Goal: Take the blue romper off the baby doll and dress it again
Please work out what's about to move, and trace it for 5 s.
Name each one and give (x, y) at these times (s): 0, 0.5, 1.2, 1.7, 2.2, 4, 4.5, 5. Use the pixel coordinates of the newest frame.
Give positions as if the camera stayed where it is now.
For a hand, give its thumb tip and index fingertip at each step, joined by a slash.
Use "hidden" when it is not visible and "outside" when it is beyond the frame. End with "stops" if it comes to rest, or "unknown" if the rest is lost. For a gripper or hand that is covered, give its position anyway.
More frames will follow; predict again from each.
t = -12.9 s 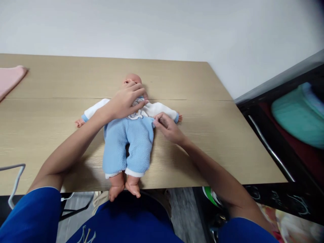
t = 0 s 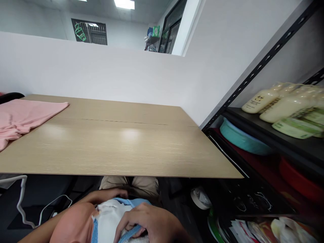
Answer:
baby doll in white top: (119, 217) (120, 219) (123, 221) (126, 219) (128, 218) (126, 224) (128, 220) (125, 222)
light blue fleece romper: (138, 205) (138, 205) (139, 201) (148, 204) (150, 206) hidden hidden (152, 216)
right hand: outside outside outside/(130, 239) outside (158, 237)/outside unknown

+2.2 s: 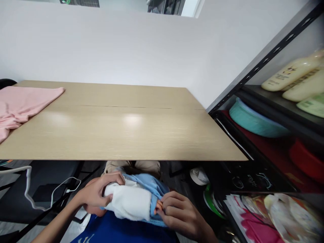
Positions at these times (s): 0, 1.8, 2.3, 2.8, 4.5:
light blue fleece romper: (151, 187) hidden hidden (154, 193) (217, 195)
left hand: (117, 201)/(121, 191) (119, 176)/(111, 181) (130, 175)/(133, 168) (127, 164)/(125, 163) (128, 178)/(135, 172)

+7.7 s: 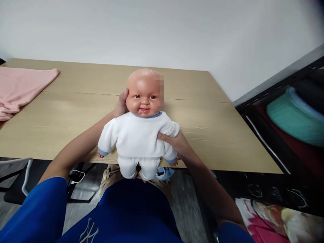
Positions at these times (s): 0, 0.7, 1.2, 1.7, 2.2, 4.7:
baby doll in white top: (140, 138) (140, 127) (141, 116) (141, 117) (141, 116) (141, 107)
left hand: (121, 83)/(142, 84) (134, 80)/(144, 81) (133, 75)/(143, 76) (133, 71)/(144, 76) (137, 77)/(141, 79) unknown
right hand: (154, 133)/(155, 124) (158, 111)/(157, 111) (158, 116)/(164, 110) (159, 118)/(164, 113) (159, 118)/(164, 114) (166, 174)/(165, 169)

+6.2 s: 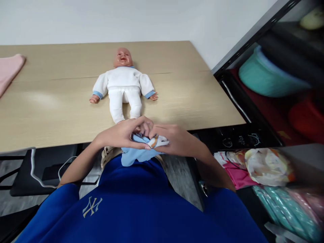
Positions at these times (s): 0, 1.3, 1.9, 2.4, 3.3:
light blue fleece romper: (143, 147) (133, 132) (134, 130) (127, 133) (133, 136)
left hand: (151, 150)/(153, 130) (134, 119)/(128, 116) (126, 118)/(124, 113) (118, 136)/(120, 133) (123, 131)/(119, 134)
right hand: (152, 146)/(150, 141) (140, 117)/(140, 114) (132, 133)/(124, 120) (128, 133)/(120, 123) (127, 130)/(124, 127)

